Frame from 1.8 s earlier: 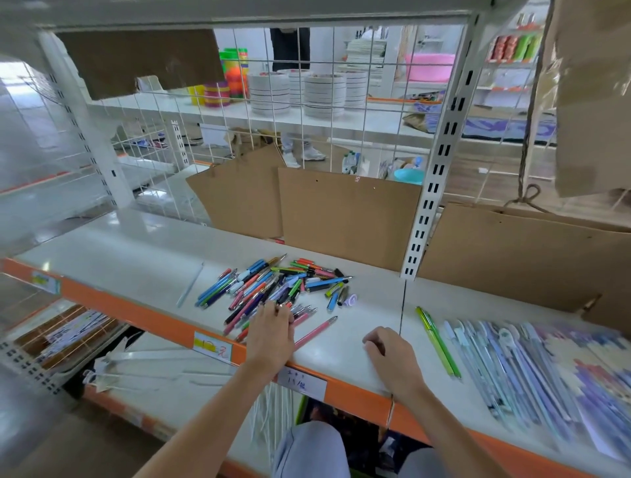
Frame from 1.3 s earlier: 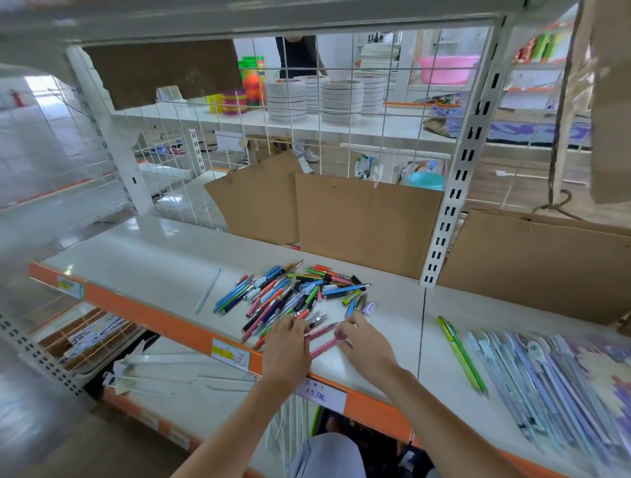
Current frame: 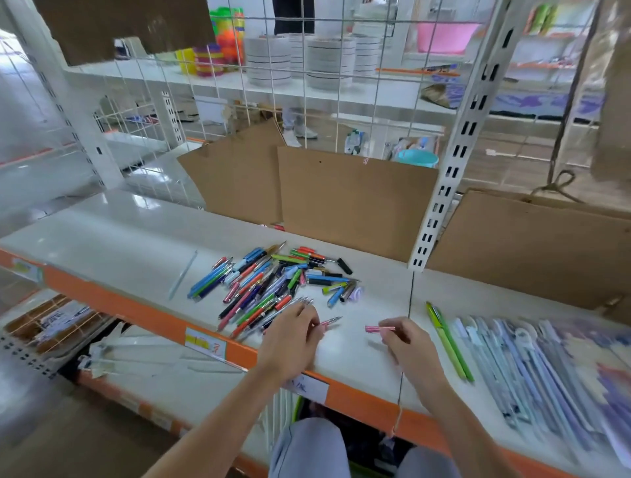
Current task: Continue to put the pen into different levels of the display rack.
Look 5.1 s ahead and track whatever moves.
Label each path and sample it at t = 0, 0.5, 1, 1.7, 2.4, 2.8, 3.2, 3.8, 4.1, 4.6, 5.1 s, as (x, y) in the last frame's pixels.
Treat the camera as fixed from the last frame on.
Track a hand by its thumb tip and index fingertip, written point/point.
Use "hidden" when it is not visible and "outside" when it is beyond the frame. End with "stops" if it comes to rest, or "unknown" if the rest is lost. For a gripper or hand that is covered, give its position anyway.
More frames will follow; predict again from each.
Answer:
pink pen: (319, 327) (341, 335) (349, 336) (375, 330) hidden hidden hidden (436, 342) stops
pink pen cap: (376, 329) (386, 331) (374, 335) (393, 323) hidden hidden hidden (420, 318) stops
pink pen: (299, 325) (299, 325) (299, 325) (299, 325) (300, 316) (291, 303) (289, 305) (290, 307) (293, 311) (327, 317) (349, 337)
pink pen cap: hidden hidden hidden hidden hidden hidden hidden (300, 277) (347, 302) (378, 326) (385, 327)
left hand: (324, 319)/(318, 320) (356, 334)/(349, 334) (355, 333)/(351, 344) (383, 326)/(372, 325) (304, 309)/(302, 305) (294, 302)/(298, 309) (295, 305)/(296, 309) (294, 307)/(297, 312) (296, 307)/(297, 308) (324, 311)/(331, 308) (355, 333)/(355, 335)
right hand: (383, 327)/(377, 325) (395, 332)/(388, 331) (375, 333)/(369, 336) (391, 302)/(396, 316) (380, 292)/(379, 291) (322, 256)/(319, 258) (306, 264)/(301, 267) (301, 275)/(310, 275) (355, 312)/(356, 312) (391, 328)/(381, 326) (395, 325)/(386, 321)

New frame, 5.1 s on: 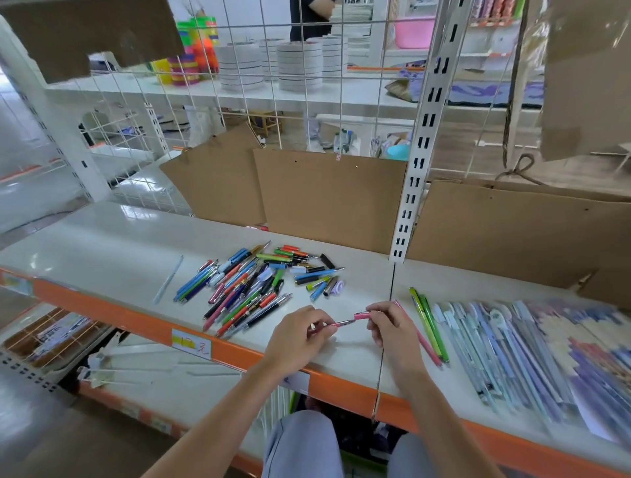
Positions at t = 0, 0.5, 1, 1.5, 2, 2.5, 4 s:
pink pen: (325, 327) (333, 329) (325, 319) (330, 314) (387, 312) (418, 329) (418, 329)
pink pen cap: (363, 316) (349, 325) (345, 309) (351, 304) (383, 306) (405, 305) (405, 305)
left hand: (335, 324)/(335, 327) (336, 326)/(335, 328) (322, 315)/(321, 328) (332, 316)/(323, 322) (274, 302)/(273, 297) (275, 303)/(275, 299) (278, 301)/(277, 302)
right hand: (373, 314)/(365, 311) (358, 322)/(349, 321) (330, 309)/(324, 315) (335, 299)/(332, 313) (387, 302)/(392, 308) (329, 278)/(324, 281) (316, 276)/(311, 273)

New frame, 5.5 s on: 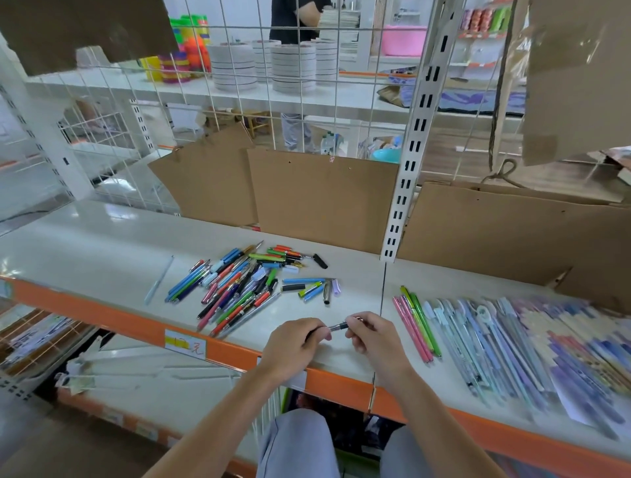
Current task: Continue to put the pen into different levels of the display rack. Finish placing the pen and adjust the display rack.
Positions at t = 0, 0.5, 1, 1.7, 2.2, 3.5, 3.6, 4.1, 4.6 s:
black pen: (325, 330) (313, 320) (319, 308) (349, 303) (333, 292) (306, 307) (309, 306) (308, 287) (315, 287)
black pen cap: (347, 324) (335, 312) (360, 294) (368, 286) (343, 287) (337, 284) (339, 285) (351, 258) (344, 261)
left hand: (326, 325)/(329, 336) (315, 316)/(314, 324) (319, 320)/(310, 300) (340, 296)/(347, 315) (328, 288)/(325, 291) (320, 278)/(334, 304) (323, 279)/(336, 303) (326, 279)/(328, 294) (323, 275)/(335, 296)
right hand: (348, 320)/(344, 326) (331, 303)/(331, 315) (351, 292)/(347, 294) (359, 283)/(363, 292) (343, 284)/(345, 287) (329, 270)/(316, 273) (328, 272)/(318, 276) (355, 245)/(343, 254) (348, 244)/(334, 257)

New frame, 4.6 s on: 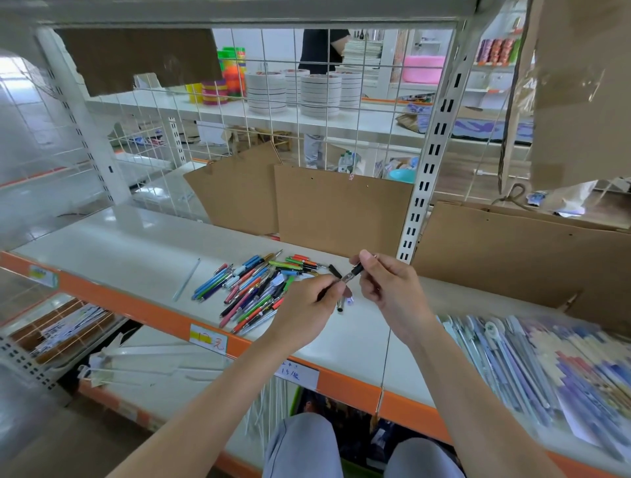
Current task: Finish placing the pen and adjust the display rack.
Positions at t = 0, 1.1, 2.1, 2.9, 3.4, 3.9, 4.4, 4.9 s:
black pen: (333, 287) (407, 322) (417, 328) stops
black pen cap: (359, 268) (397, 311) (409, 315) stops
slim grey-blue pen: (256, 324) (256, 324) (256, 324) (281, 297) (324, 312) (360, 333) (363, 337) (410, 325)
small translucent pen cap: hidden hidden hidden hidden (373, 328) (388, 330) (381, 337) (419, 319)
left hand: (340, 280)/(350, 299) (323, 313)/(321, 311) (275, 305)/(269, 306) (280, 306)/(276, 308) (317, 317)/(313, 320) (345, 336)/(341, 340) (345, 339)/(341, 343) (388, 320)/(390, 342)
right hand: (364, 253)/(351, 264) (413, 322)/(407, 313) (339, 317)/(335, 314) (312, 273)/(314, 271) (373, 329)/(367, 328) (393, 328)/(385, 326) (385, 333)/(376, 332) (412, 316)/(405, 309)

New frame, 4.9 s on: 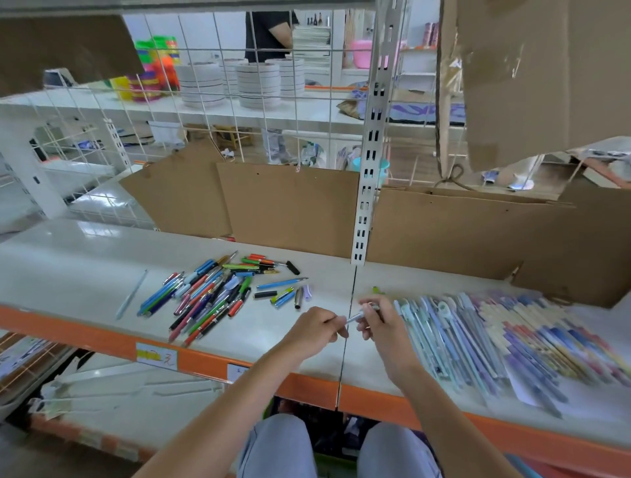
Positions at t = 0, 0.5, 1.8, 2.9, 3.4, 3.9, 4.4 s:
slim grey-blue pen: (351, 319) (420, 308) hidden hidden hidden hidden hidden
small translucent pen cap: (372, 309) (413, 295) hidden hidden hidden hidden hidden
lavender pen: hidden hidden hidden (308, 333) (312, 333) (323, 324) (415, 302)
lavender pen cap: (308, 292) (308, 292) hidden (352, 321) (337, 328) (347, 314) (406, 284)
left hand: (343, 313)/(345, 335) (344, 328)/(345, 331) (217, 303)/(208, 304) (296, 331)/(291, 338) (298, 333)/(293, 340) (310, 322)/(311, 341) (367, 333)/(364, 333)
right hand: (365, 305)/(357, 300) (413, 303)/(417, 286) (294, 277)/(293, 278) (358, 316)/(350, 315) (340, 322)/(333, 322) (341, 311)/(338, 317) (410, 295)/(412, 305)

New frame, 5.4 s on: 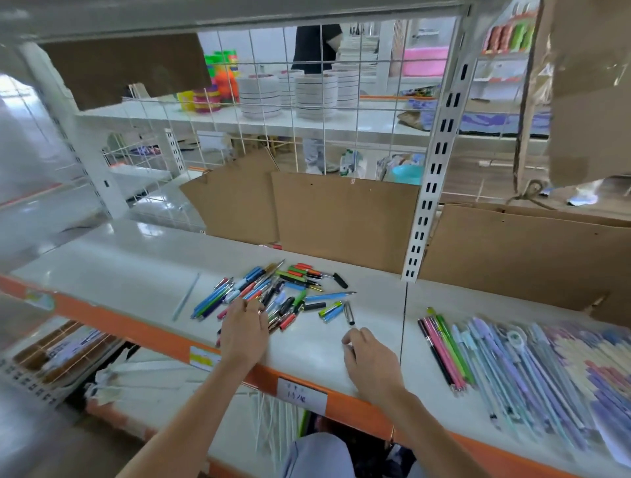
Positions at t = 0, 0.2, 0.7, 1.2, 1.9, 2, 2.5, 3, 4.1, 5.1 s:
slim pale blue pen: hidden hidden hidden hidden (316, 341) (328, 355) (324, 343) (325, 343) (390, 353) (487, 335)
pale blue rounded pen cap: (287, 304) (287, 304) (287, 304) (315, 316) (363, 339) (368, 343) (369, 342) (368, 340) (416, 316) (482, 321)
left hand: (262, 306)/(258, 301) (268, 308)/(261, 304) (267, 307)/(264, 313) (253, 307)/(252, 307) (312, 343)/(309, 338) (322, 352)/(319, 340) (313, 347)/(314, 347) (314, 348)/(312, 346) (389, 339)/(405, 357) (365, 346)/(364, 340)
right hand: (349, 340)/(344, 331) (346, 337)/(344, 334) (324, 305)/(320, 302) (275, 299)/(281, 299) (356, 337)/(353, 333) (363, 341)/(359, 338) (368, 341)/(360, 339) (366, 339)/(358, 334) (401, 330)/(400, 337) (479, 343)/(467, 327)

